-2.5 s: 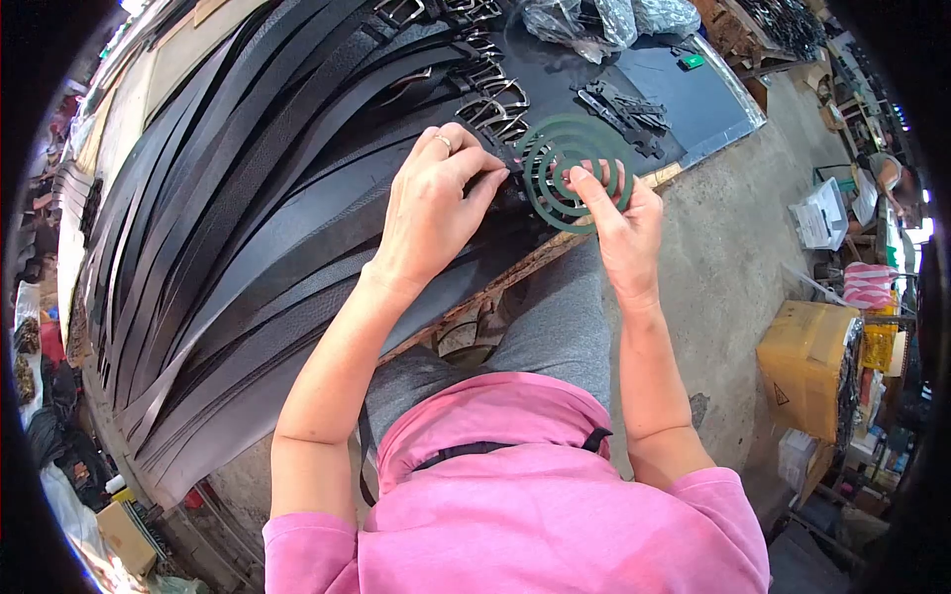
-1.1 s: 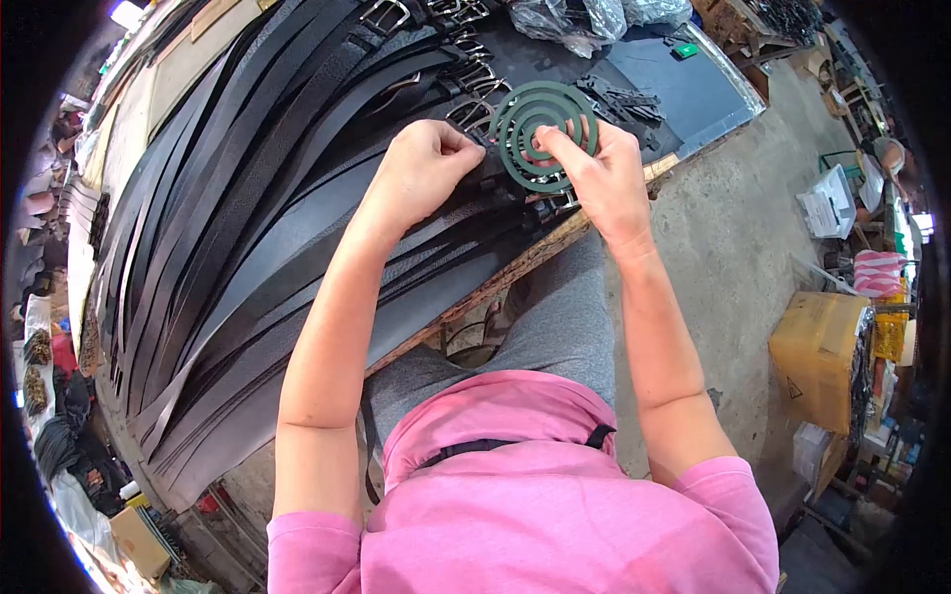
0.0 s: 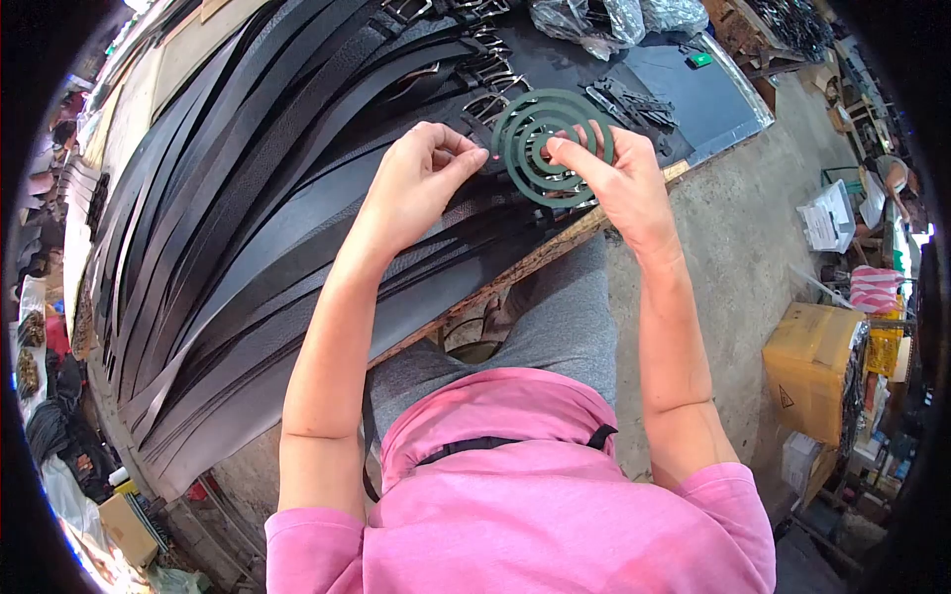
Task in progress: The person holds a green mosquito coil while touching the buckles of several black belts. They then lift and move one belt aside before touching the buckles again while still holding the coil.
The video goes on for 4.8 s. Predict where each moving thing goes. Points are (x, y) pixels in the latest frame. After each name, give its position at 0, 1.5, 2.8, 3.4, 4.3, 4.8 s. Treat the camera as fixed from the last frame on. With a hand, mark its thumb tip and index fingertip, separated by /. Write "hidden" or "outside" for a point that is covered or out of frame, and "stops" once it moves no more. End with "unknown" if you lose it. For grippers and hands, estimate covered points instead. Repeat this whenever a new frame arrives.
green mosquito coil: (553, 147) (669, 36) (633, 99) (643, 103) (628, 107) (629, 100)
left hand: (481, 155)/(469, 155) (249, 247)/(252, 221) (122, 338)/(104, 322) (508, 109)/(571, 78) (654, 85)/(713, 85) (453, 11)/outside
right hand: (554, 145)/(546, 145) (690, 64)/(674, 61) (646, 106)/(628, 103) (658, 111)/(647, 108) (630, 107)/(622, 102) (636, 103)/(624, 101)

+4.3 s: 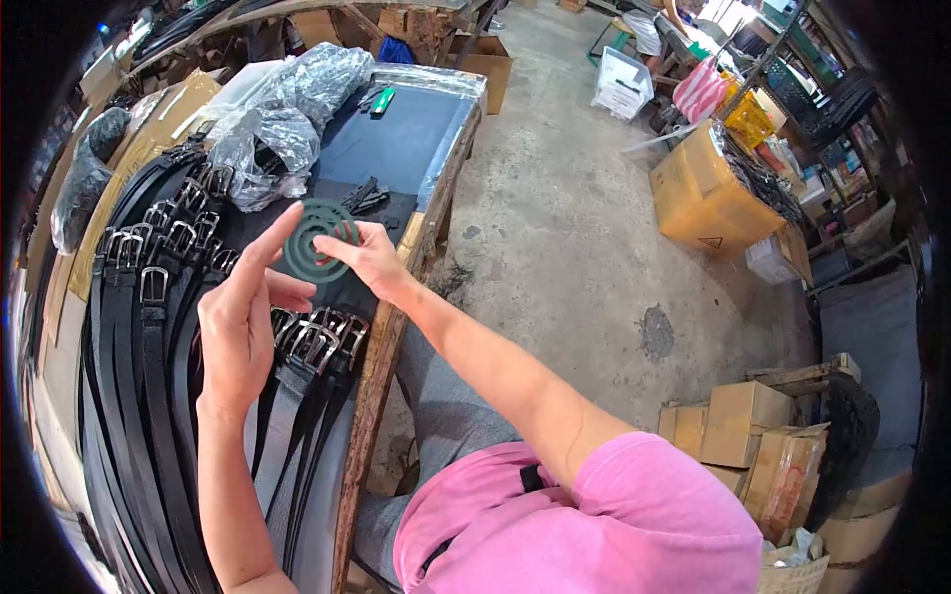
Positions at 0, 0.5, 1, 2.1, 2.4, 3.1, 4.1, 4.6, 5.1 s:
green mosquito coil: (319, 241) (318, 232) (314, 237) (290, 223) (317, 236) (319, 240) (326, 234) (421, 189) (233, 254)
black belt with metal buckle: (161, 438) (161, 438) (161, 438) (161, 438) (161, 438) (161, 438) (161, 438) (175, 436) (179, 445)
left hand: (263, 271)/(295, 215) (170, 291)/(135, 255) (165, 313)/(138, 299) (226, 151)/(351, 130) (540, 175)/(541, 425) (336, 267)/(341, 365) (204, 312)/(187, 293) (189, 303)/(183, 297) (189, 355)/(184, 335)
right hand: (320, 240)/(315, 239) (323, 231)/(317, 235) (319, 239)/(315, 237) (321, 232)/(314, 234) (322, 238)/(318, 240) (321, 237)/(313, 239) (327, 232)/(322, 234) (431, 195)/(420, 192) (250, 244)/(229, 260)

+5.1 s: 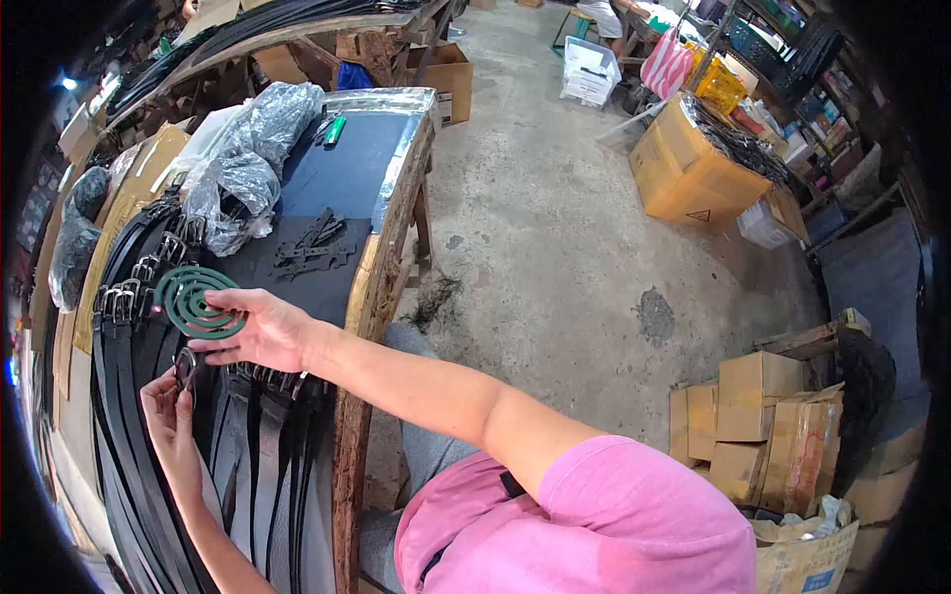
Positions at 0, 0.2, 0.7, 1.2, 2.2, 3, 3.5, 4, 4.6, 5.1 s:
green mosquito coil: (199, 301) (175, 333) (137, 327) (156, 239) (217, 300) (336, 236) (424, 176) (421, 184) (306, 293) (277, 360)
black belt with metal buckle: (186, 475) (178, 499) (185, 496) (138, 529) (307, 509) (216, 556) stops
left hand: (179, 392)/(174, 375) (173, 402)/(159, 382) (190, 442)/(153, 416) outside unknown
right hand: (210, 292)/(198, 307) (182, 315)/(171, 334) (147, 310)/(141, 328) (156, 200)/(145, 223) (231, 280)/(231, 305) (335, 211)/(341, 224) (421, 169)/(424, 181) (428, 167)/(422, 184) (322, 291)/(317, 304) (286, 368)/(277, 352)

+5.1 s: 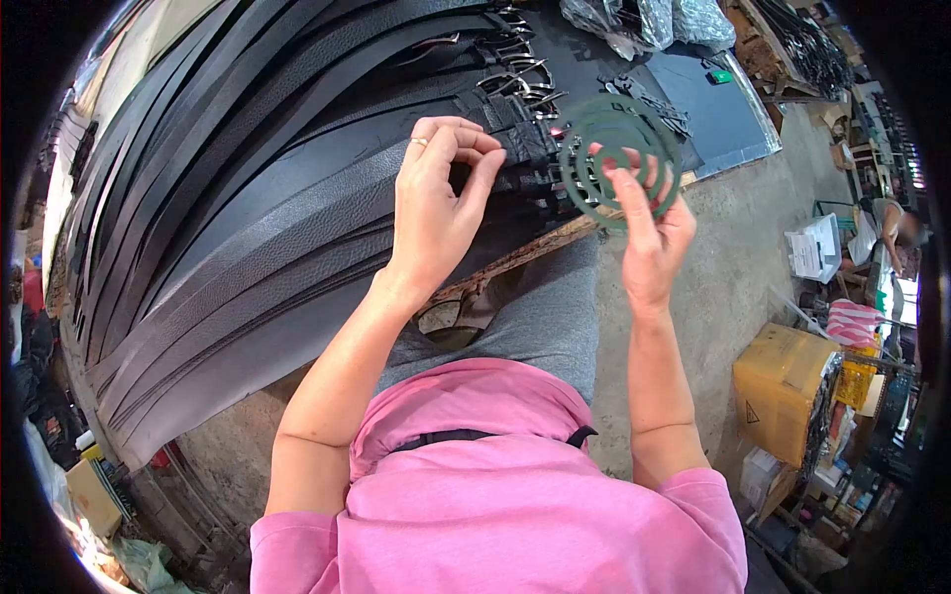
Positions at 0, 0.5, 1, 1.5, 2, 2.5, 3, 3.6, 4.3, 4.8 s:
green mosquito coil: (617, 160) (604, 158) (578, 162) (577, 165) (576, 163) (621, 154) (742, 193) (832, 283) (639, 176) (640, 176)
left hand: (502, 158)/(492, 148) (512, 163)/(505, 156) (507, 164)/(497, 160) (508, 162)/(499, 160) (505, 194)/(498, 183) (504, 205)/(505, 195) (506, 192)/(519, 175) (551, 139)/(556, 127) (538, 149)/(536, 143) (536, 151)/(533, 145)
right hand: (620, 177)/(621, 155) (612, 170)/(608, 153) (588, 172)/(581, 160) (587, 174)/(583, 162) (583, 175)/(580, 162) (625, 165)/(623, 145) (758, 210)/(750, 200) (833, 307)/(830, 296) (640, 188)/(636, 177) (642, 189)/(640, 176)

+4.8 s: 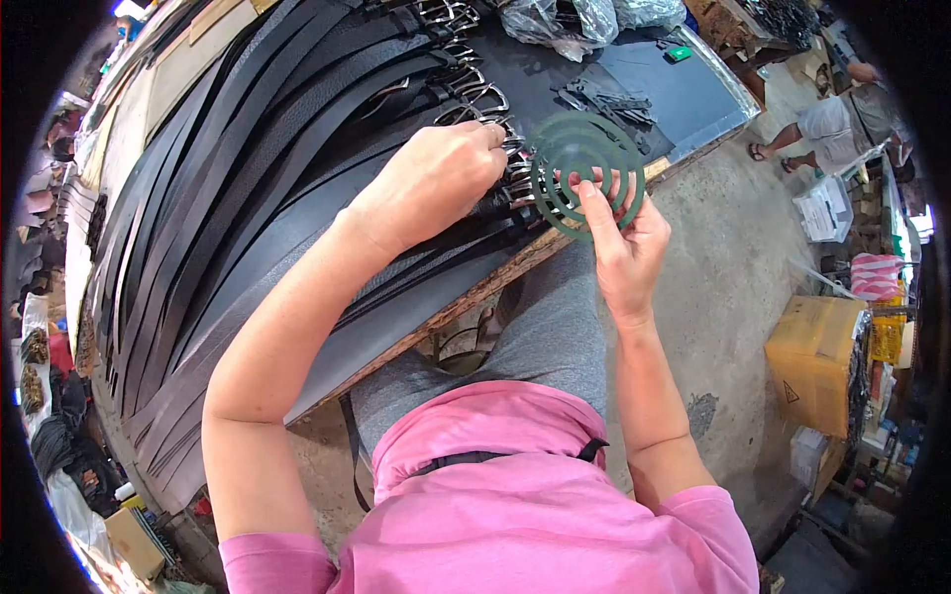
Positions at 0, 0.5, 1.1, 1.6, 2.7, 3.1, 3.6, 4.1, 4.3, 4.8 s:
green mosquito coil: (584, 175) (600, 180) (552, 183) (550, 183) (584, 189) (584, 207) (573, 192) (516, 166) (507, 167) (501, 166)
left hand: (484, 175)/(479, 171) (483, 174)/(480, 165) (481, 177)/(479, 168) (481, 177)/(478, 168) (479, 178)/(474, 169) (477, 175)/(475, 160) (465, 163)/(460, 154) (446, 164)/(443, 156) (444, 164)/(442, 156) (440, 169)/(437, 164)
right hand: (589, 187)/(585, 175) (601, 191)/(596, 181) (554, 198)/(558, 197) (551, 197)/(554, 194) (585, 201)/(578, 189) (586, 213)/(580, 201) (576, 200)/(569, 187) (517, 179)/(520, 178) (511, 177)/(517, 176) (503, 176)/(512, 175)

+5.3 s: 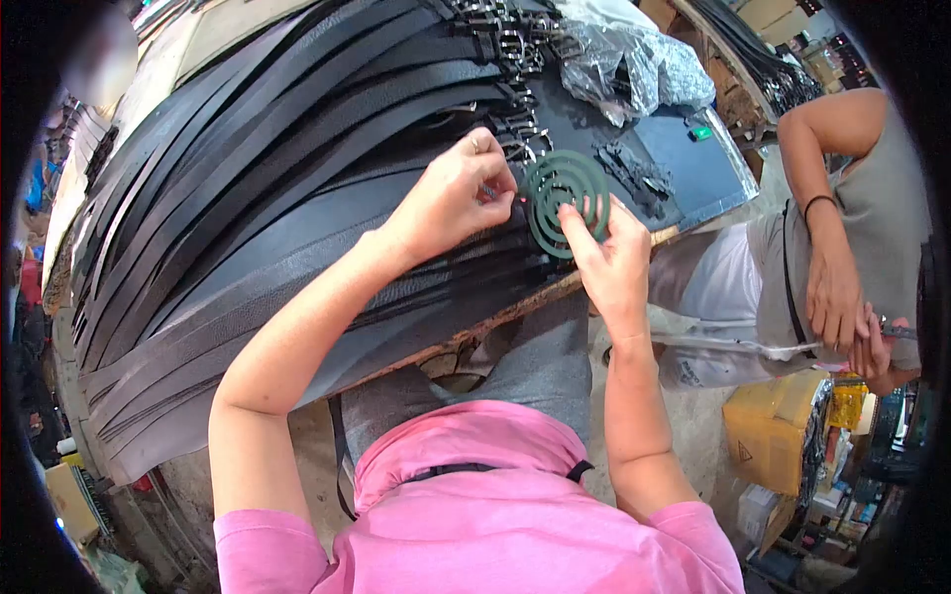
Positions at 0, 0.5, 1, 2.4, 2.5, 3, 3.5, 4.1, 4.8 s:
green mosquito coil: (566, 203) (620, 218) (588, 246) (594, 235) (596, 236) (599, 231) (600, 232) (598, 233) (584, 234)
left hand: (505, 199)/(502, 190) (456, 180)/(528, 153) (434, 190)/(486, 162) (441, 205)/(474, 159) (442, 204)/(471, 156) (344, 131)/(403, 105) (364, 151)/(394, 118) (336, 134)/(376, 110) (354, 137)/(387, 110)
right hand: (575, 209)/(576, 208) (634, 236)/(626, 218) (600, 263)/(597, 240) (610, 250)/(602, 232) (613, 251)/(604, 232) (614, 249)/(604, 230) (617, 249)/(606, 229) (612, 251)/(604, 229) (598, 250)/(591, 225)

